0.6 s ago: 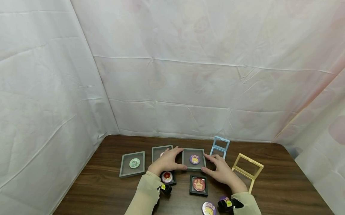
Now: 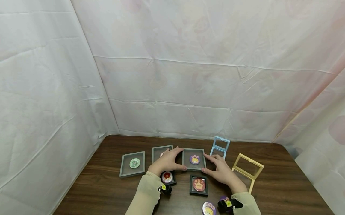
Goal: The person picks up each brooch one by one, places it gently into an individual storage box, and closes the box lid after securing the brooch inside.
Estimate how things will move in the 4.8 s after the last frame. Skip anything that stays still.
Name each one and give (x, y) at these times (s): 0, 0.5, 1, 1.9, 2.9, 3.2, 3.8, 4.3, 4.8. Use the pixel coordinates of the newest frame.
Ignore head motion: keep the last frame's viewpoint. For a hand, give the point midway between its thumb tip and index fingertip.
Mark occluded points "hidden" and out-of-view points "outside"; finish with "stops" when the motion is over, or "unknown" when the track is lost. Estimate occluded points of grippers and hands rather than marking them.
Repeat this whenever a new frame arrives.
right hand: (202, 163) (202, 163) (202, 163) (202, 163) (202, 163) (204, 164) (220, 163) (246, 161) (256, 173)

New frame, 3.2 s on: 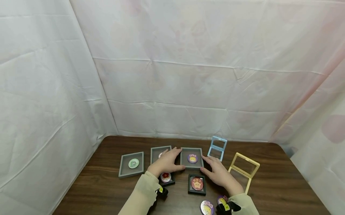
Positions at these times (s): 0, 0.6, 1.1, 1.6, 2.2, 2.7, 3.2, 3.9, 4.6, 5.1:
yellow square display box: (241, 173) (241, 173) (241, 173) (242, 173) (234, 170) (231, 169) stops
left hand: (183, 159) (183, 160) (183, 159) (184, 160) (184, 160) (183, 160) (188, 161) (209, 202) (208, 210) unknown
right hand: (202, 164) (217, 162) (243, 159) (252, 171) (243, 168) (239, 167) stops

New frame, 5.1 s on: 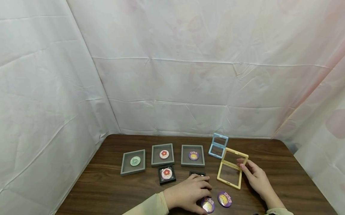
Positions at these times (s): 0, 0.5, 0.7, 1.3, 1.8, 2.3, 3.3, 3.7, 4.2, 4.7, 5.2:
round purple and yellow brooch: (208, 205) (208, 204) (210, 200) (212, 179) (220, 175) (227, 174) (231, 174) stops

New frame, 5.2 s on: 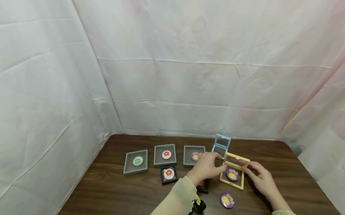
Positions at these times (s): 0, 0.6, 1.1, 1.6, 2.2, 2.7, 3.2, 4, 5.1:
yellow square display box: (234, 170) (233, 173) (233, 173) (232, 173) (232, 174) (231, 175) stops
left hand: (225, 164) (228, 168) (226, 169) (225, 173) stops
right hand: (243, 169) (241, 171) (242, 172) (241, 172) (238, 175) (237, 176) stops

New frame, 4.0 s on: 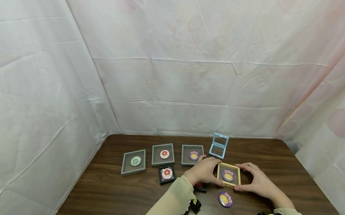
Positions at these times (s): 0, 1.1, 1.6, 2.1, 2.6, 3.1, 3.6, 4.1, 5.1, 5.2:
left hand: (224, 174) (224, 175) (224, 175) (224, 175) (222, 178) (226, 191) (228, 200) (228, 202) (225, 203) (225, 203)

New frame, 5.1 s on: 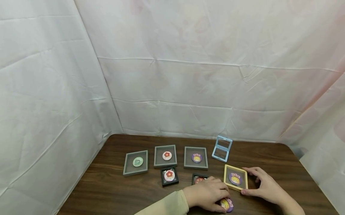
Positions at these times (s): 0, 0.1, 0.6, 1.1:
round purple and yellow brooch: (226, 205) (226, 204) (224, 196) (216, 186)
left hand: (228, 207) (228, 207) (226, 198) (218, 188)
right hand: (243, 181) (243, 181) (242, 177) (236, 158)

